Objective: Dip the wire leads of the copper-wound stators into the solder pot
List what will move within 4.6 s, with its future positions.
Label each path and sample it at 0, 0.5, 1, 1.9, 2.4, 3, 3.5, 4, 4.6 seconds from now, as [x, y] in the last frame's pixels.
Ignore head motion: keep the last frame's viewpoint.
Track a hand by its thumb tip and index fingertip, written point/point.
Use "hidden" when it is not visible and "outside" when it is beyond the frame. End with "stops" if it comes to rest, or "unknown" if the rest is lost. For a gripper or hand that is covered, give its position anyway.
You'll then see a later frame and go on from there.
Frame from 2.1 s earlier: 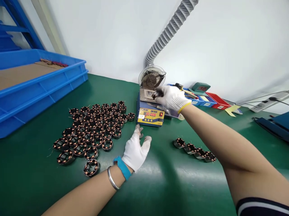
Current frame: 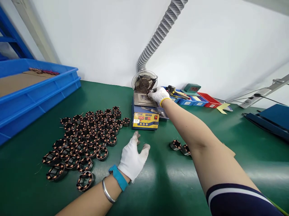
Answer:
copper-wound stator: [152, 93] [160, 116] [169, 144] stops
copper-wound stator: [85, 181] [85, 181] [85, 181] [137, 155] [137, 155] [137, 155] [142, 151] [144, 150] [145, 151]
left hand: [146, 145]/[138, 132] [146, 145]/[139, 131] [145, 161]/[138, 144] [144, 160]/[136, 151] [145, 160]/[134, 155] [144, 159]/[136, 152] [140, 154]/[140, 145] [136, 146]/[132, 151] [145, 156]/[140, 163]

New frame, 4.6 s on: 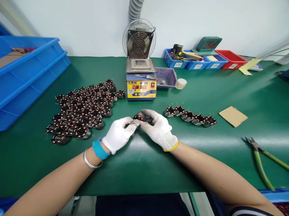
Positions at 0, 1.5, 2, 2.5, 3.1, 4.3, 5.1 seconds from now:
copper-wound stator: [139, 118] [144, 40] [121, 105] [142, 62] [146, 57] [151, 93] [177, 114]
copper-wound stator: [106, 112] [106, 112] [106, 112] [106, 112] [106, 112] [106, 112] [132, 122]
left hand: [138, 122]/[133, 129] [141, 120]/[141, 120] [127, 112]/[120, 101] [136, 117]/[129, 102] [138, 120]/[134, 104] [138, 121]/[137, 108] [129, 125]/[131, 123]
right hand: [139, 121]/[140, 111] [143, 52]/[145, 46] [121, 103]/[123, 101] [142, 66]/[145, 63] [145, 57]/[149, 59] [153, 98]/[150, 99] [129, 119]/[128, 117]

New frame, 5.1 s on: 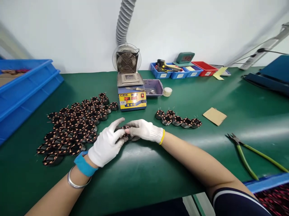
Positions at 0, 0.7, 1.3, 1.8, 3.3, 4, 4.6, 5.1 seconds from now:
copper-wound stator: [126, 133] [125, 126] [126, 122] [133, 94] [121, 103] [127, 86] [129, 74] [130, 72]
left hand: [124, 135]/[125, 133] [123, 130]/[123, 117] [103, 118]/[107, 127] [123, 126]/[128, 129] [128, 124]/[118, 112] [131, 128]/[121, 113] [132, 129]/[124, 115] [132, 129]/[125, 115]
right hand: [123, 130]/[122, 127] [125, 130]/[125, 119] [126, 124]/[128, 117] [133, 94]/[134, 89] [119, 102]/[122, 93] [126, 88]/[128, 84] [129, 75]/[130, 70] [129, 73]/[130, 69]

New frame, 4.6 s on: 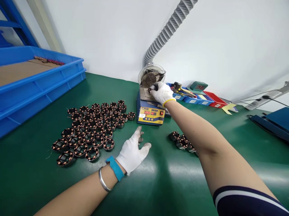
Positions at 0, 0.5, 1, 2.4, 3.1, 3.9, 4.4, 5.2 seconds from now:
copper-wound stator: [152, 89] [153, 88] hidden [173, 136] stops
copper-wound stator: [108, 145] [108, 145] [108, 145] [136, 143] [143, 140] [145, 137] [151, 128] [155, 87]

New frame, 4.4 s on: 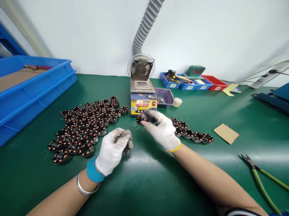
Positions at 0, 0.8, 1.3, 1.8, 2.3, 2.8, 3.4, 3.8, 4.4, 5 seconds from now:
copper-wound stator: [142, 119] [145, 78] [140, 87] [129, 123] [145, 83] [145, 82] [144, 81] [149, 86] [142, 131] [130, 134]
left hand: [134, 133]/[129, 138] [146, 144]/[144, 140] [140, 134]/[134, 122] [130, 129]/[123, 115] [137, 134]/[130, 118] [138, 135]/[131, 120] [138, 135]/[132, 120] [138, 136]/[133, 120] [139, 142]/[134, 119] [131, 136]/[129, 127]
right hand: [142, 119]/[143, 110] [144, 83]/[144, 76] [140, 84]/[142, 77] unknown

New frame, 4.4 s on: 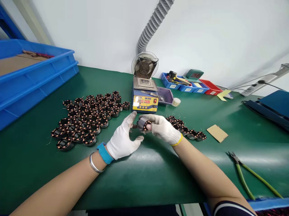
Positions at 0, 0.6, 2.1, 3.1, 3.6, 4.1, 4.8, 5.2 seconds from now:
copper-wound stator: [144, 124] [132, 127] [134, 129] [130, 130] [136, 130] [145, 100] [152, 75] [154, 70]
left hand: [141, 135]/[137, 113] [133, 129]/[131, 121] [132, 131]/[133, 123] [140, 134]/[134, 129] [142, 135]/[137, 122] [142, 137]/[140, 122] stops
right hand: [146, 127]/[140, 117] [141, 133]/[137, 129] [142, 134]/[137, 132] [142, 128]/[139, 127] [143, 129]/[136, 129] unknown

